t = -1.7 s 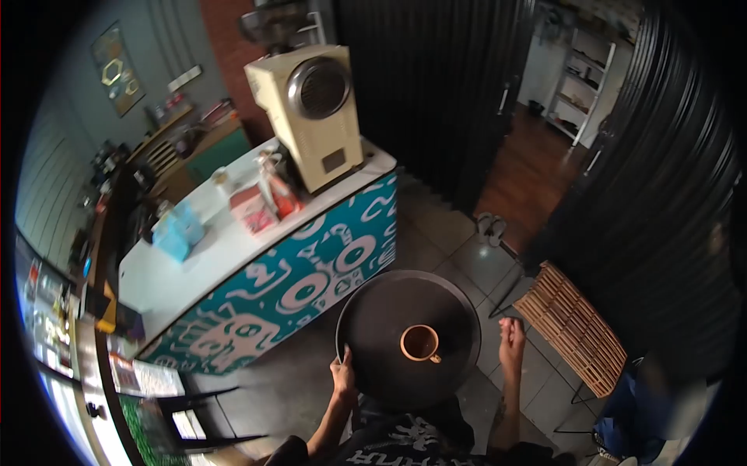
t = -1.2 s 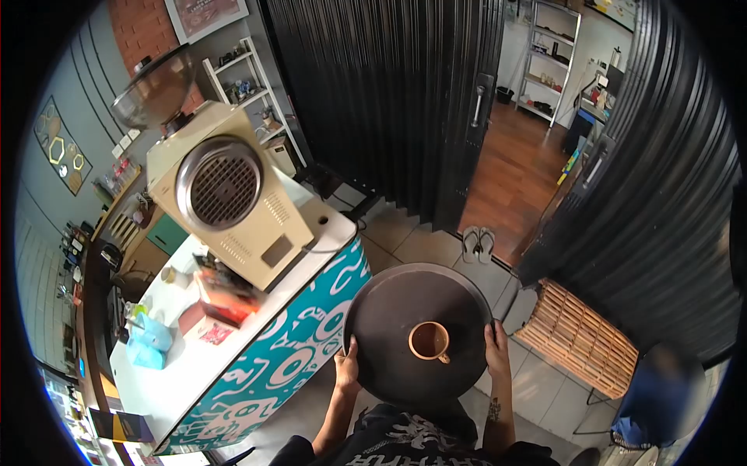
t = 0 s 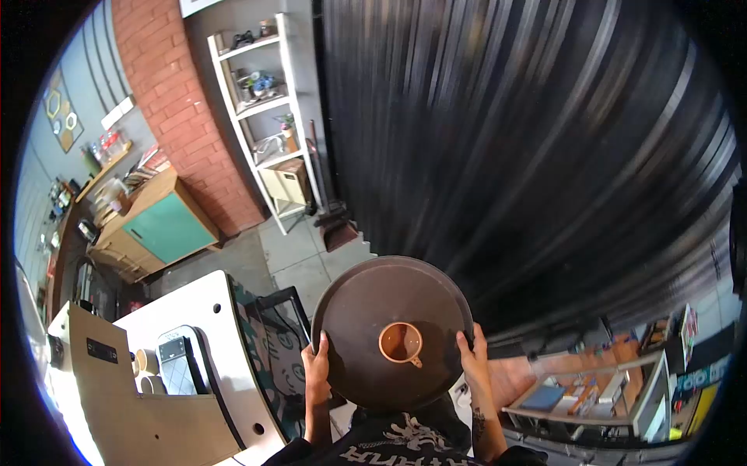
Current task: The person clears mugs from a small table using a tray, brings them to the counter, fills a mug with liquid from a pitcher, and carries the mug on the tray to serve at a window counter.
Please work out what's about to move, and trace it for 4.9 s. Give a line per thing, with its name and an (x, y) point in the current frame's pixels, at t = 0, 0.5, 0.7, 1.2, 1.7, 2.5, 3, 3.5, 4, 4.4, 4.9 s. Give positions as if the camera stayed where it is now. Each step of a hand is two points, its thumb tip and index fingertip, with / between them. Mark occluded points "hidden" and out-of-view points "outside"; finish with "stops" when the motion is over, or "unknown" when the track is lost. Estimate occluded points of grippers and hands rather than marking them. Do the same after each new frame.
round dark serving tray: (392, 333) (326, 248) (303, 205) (236, 192) (176, 206) (147, 203) (148, 197) stops
brown ceramic cup: (400, 343) (341, 261) (315, 220) (252, 200) (192, 209) (158, 208) (159, 201) (159, 201) (155, 199) (153, 196) (120, 243)
left hand: (323, 333)/(331, 343) (274, 267)/(283, 280) (256, 223)/(265, 233) (205, 222)/(214, 227) (153, 231)/(162, 232) (135, 225)/(139, 226) (133, 215)/(137, 217) (139, 220)/(140, 226) (139, 219)/(140, 229) (133, 220)/(137, 223) (106, 253)/(110, 254)
right hand: (459, 331)/(462, 323) (382, 227)/(388, 221) (352, 178)/(359, 178) (266, 154)/(273, 155) (198, 170)/(204, 173) (161, 180)/(164, 182) (166, 179)/(168, 176) (156, 179)/(157, 177) (150, 189)/(152, 194) (148, 191)/(149, 194) (115, 230)/(118, 230)

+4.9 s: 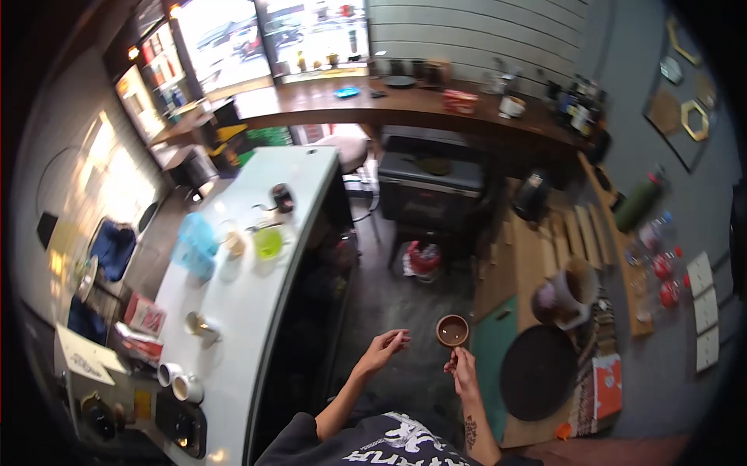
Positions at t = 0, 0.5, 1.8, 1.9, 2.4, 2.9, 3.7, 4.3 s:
brown ceramic cup: (452, 331) (262, 340) (213, 401) stops
white mug with cream interior: (187, 388) (187, 388) (187, 388) (187, 388) (185, 387) (180, 356) (168, 316) (169, 317)
white mug with dark interior: (169, 374) (169, 374) (169, 374) (169, 374) (167, 376) (172, 331) (182, 296) (176, 294)
left hand: (399, 333)/(407, 331) (241, 337)/(237, 324) (206, 390)/(179, 401) (197, 388)/(171, 400) (192, 385)/(169, 384) (187, 361)/(165, 349) (176, 326)/(160, 304) (170, 335)/(148, 323)
right hand: (459, 346)/(454, 356) (267, 338)/(276, 347) (191, 380)/(185, 372) (171, 375)/(163, 361) (176, 384)/(163, 365) (175, 336)/(169, 323) (184, 304)/(178, 289) (182, 306)/(172, 281)

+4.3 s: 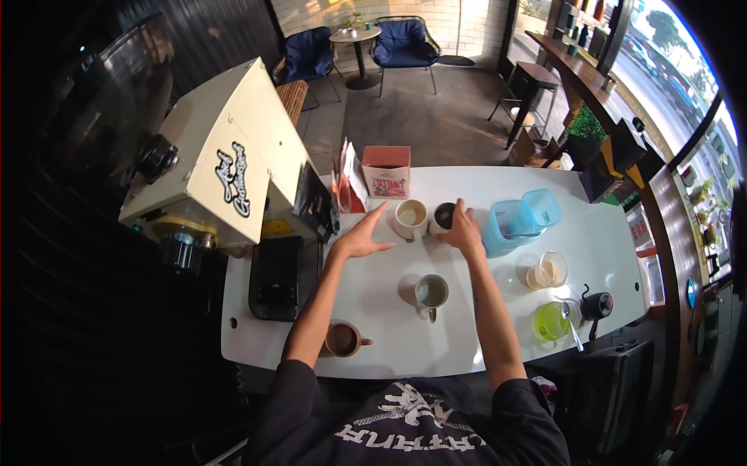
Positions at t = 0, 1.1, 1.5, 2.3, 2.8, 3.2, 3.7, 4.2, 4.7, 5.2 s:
brown ceramic cup: (341, 339) (353, 258) (349, 251) (343, 251) stops
mug with gold handle: (431, 292) (429, 293) (429, 290) (428, 290) (430, 290) (465, 296) (511, 311) (526, 316) (527, 324) (561, 429)
left hand: (392, 249)/(386, 200) (363, 273)/(356, 241) (360, 267)/(345, 234) (397, 313)/(390, 273) (442, 311)/(437, 273) (478, 313)/(477, 283) (517, 321)/(528, 293) (540, 323)/(538, 293) (539, 339)/(547, 309) (548, 447)/(571, 435)
right hand: (437, 238)/(460, 205) (418, 305)/(433, 271) (417, 303)/(432, 271) (410, 303)/(441, 270) (473, 334)/(496, 317) (509, 350)/(518, 341) (534, 344)/(535, 335) (528, 341)/(526, 335) (524, 361)/(523, 356) (535, 453)/(535, 450)

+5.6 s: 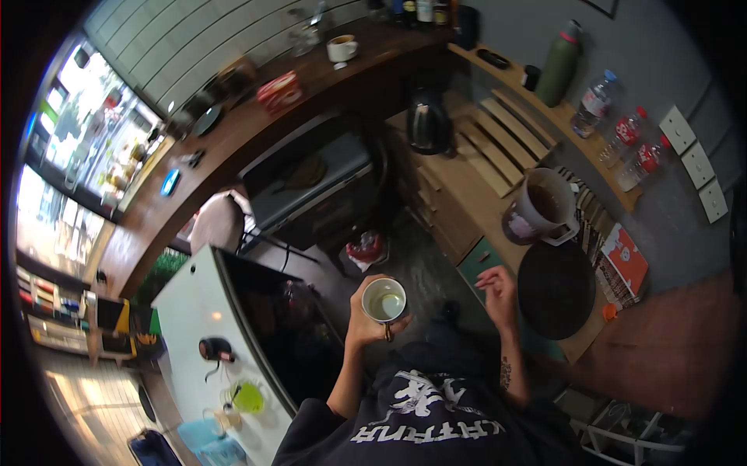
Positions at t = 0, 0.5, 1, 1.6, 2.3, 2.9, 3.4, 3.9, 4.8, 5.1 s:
mug with gold handle: (384, 301) (488, 191) (505, 167) (487, 157) (466, 161) (460, 160) (459, 162) (458, 164) (483, 145) (487, 142)
translucent plastic pitcher: (539, 207) (539, 207) (540, 213) (524, 178) (501, 162) (492, 158) (492, 155) (492, 153) (531, 177) (545, 201)
left hand: (409, 317)/(393, 283) (501, 213)/(495, 186) (506, 184)/(511, 164) (487, 167)/(493, 149) (467, 171)/(470, 152) (460, 169)/(464, 153) (463, 173)/(464, 156) (463, 174)/(463, 157) (493, 160)/(491, 139) (497, 159)/(497, 137)
right hand: (487, 281)/(485, 277) (582, 232)/(582, 232) (573, 214)/(565, 221) (555, 172)/(554, 188) (524, 152)/(530, 170) (514, 149)/(520, 165) (515, 147)/(521, 165) (514, 147)/(520, 165) (565, 182)/(560, 195) (576, 213)/(570, 223)

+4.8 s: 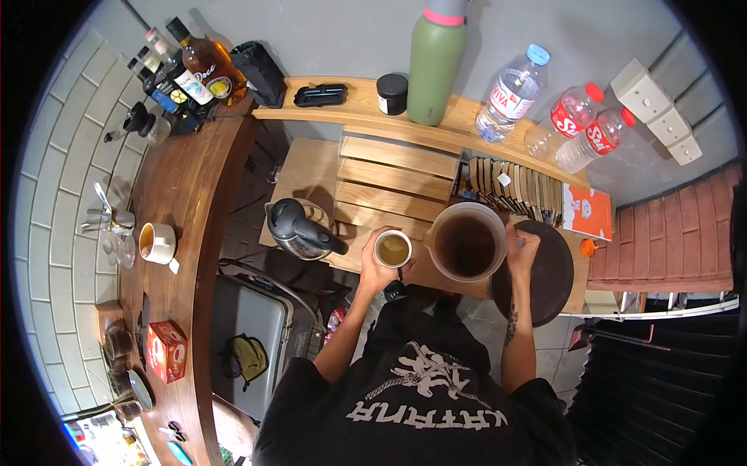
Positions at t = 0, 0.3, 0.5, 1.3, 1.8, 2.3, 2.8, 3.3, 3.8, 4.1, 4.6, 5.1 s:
round dark serving tray: (533, 274) (533, 274) (533, 274) (533, 274) (533, 274) (533, 274) (523, 274) (521, 274) (533, 301) (555, 329) (600, 382) (617, 416)
mug with gold handle: (392, 249) (398, 253) (405, 256) (495, 307) (559, 302) (556, 275) (556, 274) (546, 273) (561, 306) (585, 340) (623, 395) (636, 427)
translucent plastic pitcher: (467, 243) (492, 246) (493, 247) (491, 246) (491, 246) (491, 246) (491, 246) (491, 246) (491, 246) (491, 246) hidden hidden
left hand: (415, 259)/(395, 231) (422, 263)/(404, 234) (427, 269)/(413, 239) (505, 328)/(507, 291) (553, 310)/(559, 285) (534, 292)/(531, 266) (503, 292)/(503, 275) (505, 284)/(501, 267) (526, 297)/(527, 283) (569, 316)/(572, 306) (629, 368)/(633, 361) (647, 406)/(651, 401)
right hand: (509, 223)/(508, 238) (530, 233)/(529, 250) (532, 236)/(532, 253) (542, 278)/(550, 269) (557, 318)/(566, 284) (548, 287)/(560, 262) (560, 278)/(571, 259) (571, 279)/(576, 278) (578, 325)/(577, 326) (586, 368)/(582, 371) (602, 424)/(600, 426) (608, 452)/(606, 455)

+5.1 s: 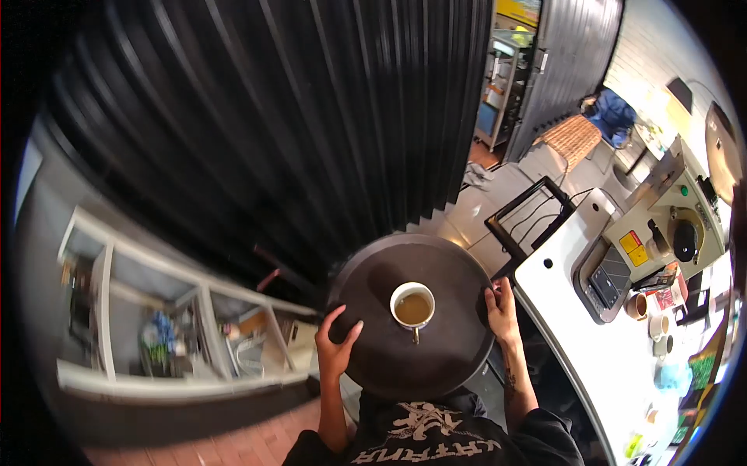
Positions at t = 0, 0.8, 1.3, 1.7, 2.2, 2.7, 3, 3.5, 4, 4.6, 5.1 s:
round dark serving tray: (411, 316) (473, 177) (525, 140) (562, 134) (602, 147) (646, 180) (665, 206) (691, 244) (705, 294) (713, 343) hidden
mug with gold handle: (412, 305) (486, 145) (536, 109) (575, 110) (615, 126) (660, 161) (680, 190) (706, 231) (721, 284) hidden hidden
left hand: (362, 325)/(345, 308) (455, 133)/(454, 124) (515, 101)/(516, 96) (557, 99)/(558, 97) (602, 116)/(603, 116) (651, 152)/(653, 154) (673, 181)/(674, 183) (702, 223)/(703, 226) (716, 273)/(716, 275) unknown
right hand: (484, 290)/(489, 284) (528, 190)/(533, 190) (566, 151)/(570, 152) (594, 148)/(597, 149) (626, 160)/(628, 162) (664, 193)/(665, 195) (678, 217)/(679, 219) (701, 256)/(701, 257) (713, 306)/(713, 307) unknown

